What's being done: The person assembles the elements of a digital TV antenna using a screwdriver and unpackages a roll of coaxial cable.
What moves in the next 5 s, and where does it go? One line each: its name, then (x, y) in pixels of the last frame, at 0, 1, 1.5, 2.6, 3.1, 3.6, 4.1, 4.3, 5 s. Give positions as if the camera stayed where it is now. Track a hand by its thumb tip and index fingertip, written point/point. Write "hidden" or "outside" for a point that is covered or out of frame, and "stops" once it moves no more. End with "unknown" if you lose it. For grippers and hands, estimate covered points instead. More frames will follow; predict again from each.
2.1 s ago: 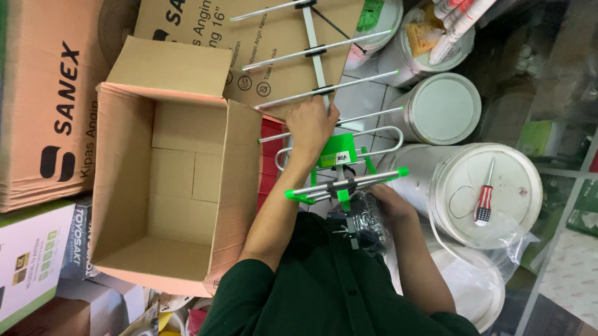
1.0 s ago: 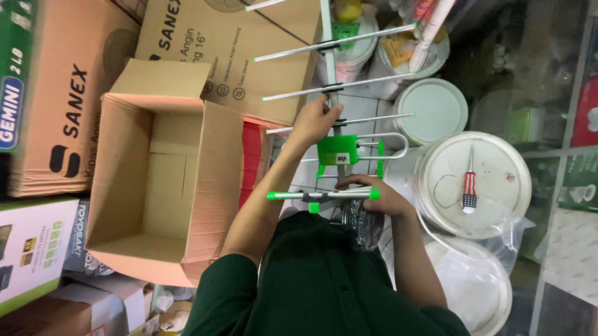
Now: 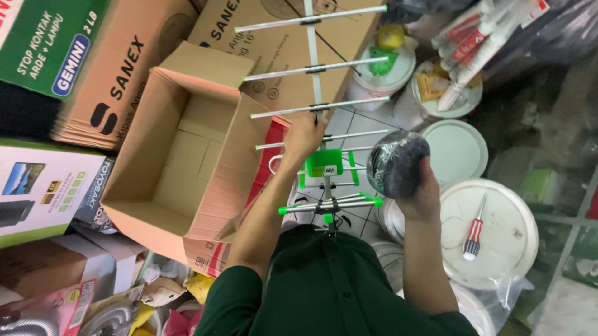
silver and green TV antenna: (319, 108) (311, 98) (307, 99) (311, 95) (309, 94) (312, 96) (320, 100) (335, 112) (378, 167)
wrapped roll of black coaxial cable: (397, 165) (345, 83) (403, 61) (363, 24) (345, 43) stops
black cable tie: (336, 52) (336, 52) (336, 52) (336, 52) (336, 52) (316, 47) (395, 98) (416, 113) (477, 241)
left hand: (325, 120)/(315, 124) (313, 102)/(307, 113) (310, 103)/(303, 114) (315, 100)/(308, 113) (313, 98)/(306, 111) (315, 101)/(307, 113) (323, 107)/(316, 116) (337, 118)/(329, 124) (381, 175)/(371, 176)
right hand: (433, 156)/(413, 143) (370, 87)/(376, 73) (417, 73)/(432, 61) (388, 26)/(385, 22) (381, 44)/(370, 51) (364, 80)/(364, 80) (447, 151)/(442, 142) (496, 160)/(489, 158) (510, 253)/(505, 226)

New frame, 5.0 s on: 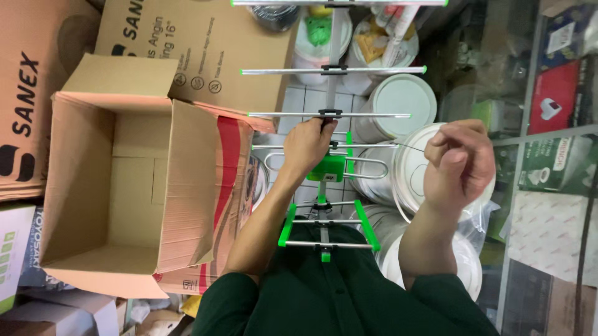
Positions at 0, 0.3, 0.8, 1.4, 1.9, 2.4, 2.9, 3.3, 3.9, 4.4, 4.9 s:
silver and green TV antenna: (330, 115) (344, 125) (335, 118) (332, 110) (334, 112) (328, 116) (325, 119) (325, 121) (325, 121) (325, 121) (317, 127)
black cable tie: (402, 145) (401, 141) (399, 136) (398, 131) (406, 135) (394, 153) (380, 172) (398, 191) (430, 226) (331, 165) (340, 134)
left hand: (334, 122)/(326, 127) (346, 133)/(337, 134) (338, 124)/(326, 129) (337, 113)/(328, 114) (304, 121)/(299, 98) (339, 91)/(341, 68) (328, 96)/(331, 91) (330, 97)/(329, 102) (328, 95)/(330, 99) (327, 97)/(325, 102) (326, 110)/(325, 103)
right hand: (459, 158)/(452, 133) (395, 117)/(407, 81) (346, 88)/(365, 57) (346, 47)/(365, 44) (347, 57)/(361, 59) (339, 102)/(338, 80) (420, 174)/(404, 140) (389, 225)/(392, 222) (380, 247)/(388, 242) (324, 200)/(325, 181) (349, 171)/(350, 151)

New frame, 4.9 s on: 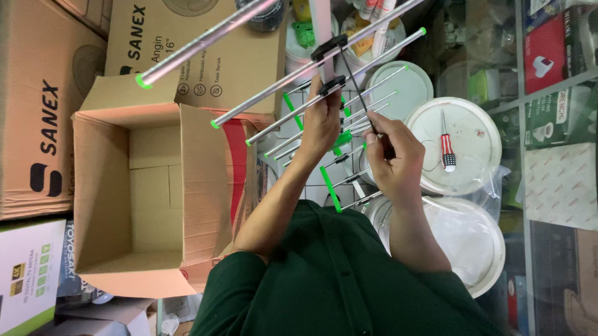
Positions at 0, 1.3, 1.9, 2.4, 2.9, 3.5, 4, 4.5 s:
silver and green TV antenna: (333, 105) (332, 109) (348, 115) (356, 115) (352, 118) (349, 122) (338, 112) (327, 110)
black cable tie: (361, 97) (333, 140) hidden hidden hidden (341, 145) (332, 133) (331, 120)
left hand: (339, 87)/(337, 80) (344, 102)/(341, 74) (360, 116)/(361, 90) (333, 123)/(334, 112) (353, 138)/(356, 82) (365, 130)/(365, 119) (357, 90)/(364, 92) (346, 87)/(351, 84)
right hand: (372, 134)/(371, 114) (341, 120)/(342, 87) (350, 113)/(355, 93) (362, 112)/(373, 92) (357, 119)/(363, 97) (355, 130)/(352, 109) (358, 120)/(373, 108) (335, 136)/(325, 130)

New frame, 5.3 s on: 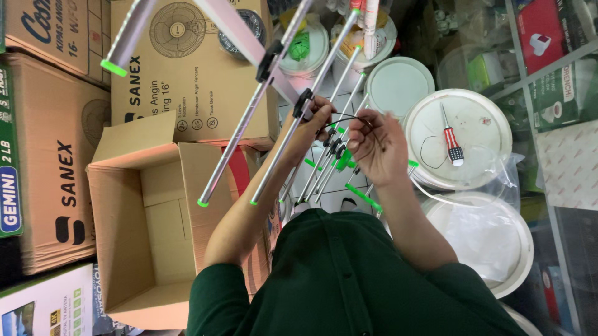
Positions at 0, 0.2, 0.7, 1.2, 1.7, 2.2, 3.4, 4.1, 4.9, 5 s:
silver and green TV antenna: (314, 121) (309, 119) (303, 126) (301, 132) (300, 140) (305, 156) (251, 147) (262, 146) (286, 165) (284, 166)
wrapped roll of black coaxial cable: (243, 34) (243, 34) (243, 34) (243, 34) (243, 34) (243, 34) (246, 14) (297, 62) (327, 146) (326, 148)
black cable tie: (344, 116) (348, 114) (332, 115) (326, 134) (321, 116) (320, 128) (256, 108) (277, 97) (299, 125) (298, 125)
left hand: (328, 107)/(332, 112) (319, 105)/(323, 108) (310, 112)/(315, 117) (303, 114)/(312, 121) (300, 122)/(310, 129) (308, 139)/(317, 141) (253, 132)/(258, 139) (266, 133)/(272, 137) (290, 151)/(304, 147) (290, 152)/(303, 146)
right hand: (389, 112)/(362, 114) (385, 134)/(351, 123) (317, 127)/(317, 127) (339, 124)/(333, 130) (338, 115)/(330, 122) (325, 119)/(321, 117) (270, 21)/(278, 28) (328, 58)/(318, 54) (345, 132)/(324, 116) (340, 136)/(321, 121)

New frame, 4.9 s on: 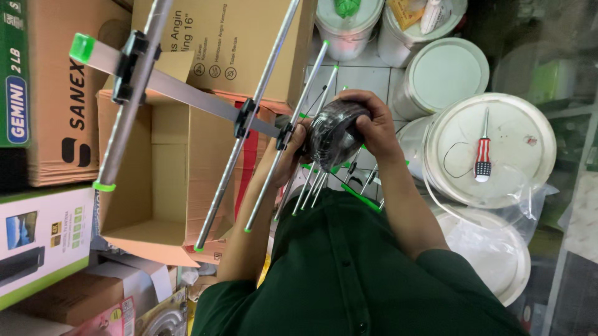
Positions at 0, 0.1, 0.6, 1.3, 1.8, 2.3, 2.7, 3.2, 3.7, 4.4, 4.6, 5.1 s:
silver and green TV antenna: (292, 140) (290, 140) (290, 143) (291, 145) (288, 144) (282, 141) (291, 137) (303, 143) (280, 147) (226, 125) (212, 115) (196, 102)
wrapped roll of black coaxial cable: (335, 133) (333, 135) (325, 142) (322, 137) (318, 135) (315, 129) (323, 128) (339, 133) (306, 130) (215, 108) (198, 97) (185, 85)
black cable tie: (316, 101) (316, 99) (307, 100) (306, 95) (301, 100) (289, 95) (297, 94) (317, 97) (351, 156) (169, 90) (148, 87) (129, 93)
left hand: (299, 126)/(316, 125) (299, 127)/(315, 123) (296, 130)/(307, 121) (315, 155)/(307, 119) (311, 145)/(308, 124) (301, 137)/(299, 113) (309, 136)/(310, 118) (327, 141)/(318, 119) (281, 145)/(283, 116) (194, 137)/(212, 102) (186, 135)/(202, 93) (181, 135)/(185, 80)
right hand: (361, 121)/(345, 98) (355, 124)/(340, 102) (330, 126)/(324, 107) (327, 115)/(324, 103) (322, 114)/(322, 100) (339, 149)/(340, 138) (326, 176)/(321, 165) (324, 173)/(319, 173) (341, 143)/(324, 143) (320, 97)/(317, 102) (307, 58)/(306, 66) (268, 4)/(269, 12)

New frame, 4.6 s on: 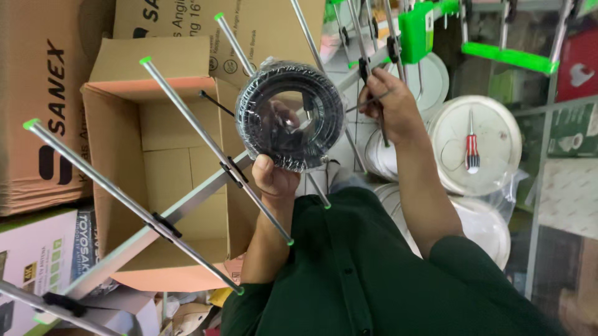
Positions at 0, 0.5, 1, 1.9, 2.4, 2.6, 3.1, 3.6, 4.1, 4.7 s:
silver and green TV antenna: (276, 135) (265, 122) (274, 88) (303, 81) (334, 104) (337, 111) (336, 106) (331, 100) (343, 103) (336, 96)
wrapped roll of black coaxial cable: (290, 117) (282, 104) (310, 72) (333, 51) (361, 71) (366, 78) (374, 78) (370, 80) (396, 78) (401, 83)
black cable tie: (220, 105) (203, 112) (361, 36) (349, 77) (343, 95) (347, 105) (352, 100) (357, 93) (363, 87) (345, 74)
left hand: (264, 158)/(272, 112) (266, 158)/(258, 98) (312, 123)/(284, 70) (345, 100)/(307, 59) (378, 122)/(336, 79) (379, 126)/(341, 84) (342, 135)/(353, 115) (326, 120)/(332, 117) (351, 110)/(355, 98) (346, 90)/(343, 87)
right hand: (373, 77)/(367, 84) (347, 23)/(337, 31) (295, 7)/(291, 18) (373, 37)/(337, 30) (392, 52)/(361, 48) (397, 58)/(365, 56) (404, 64)/(376, 58) (404, 65)/(370, 61) (394, 71)/(365, 68) (400, 72)/(368, 65)

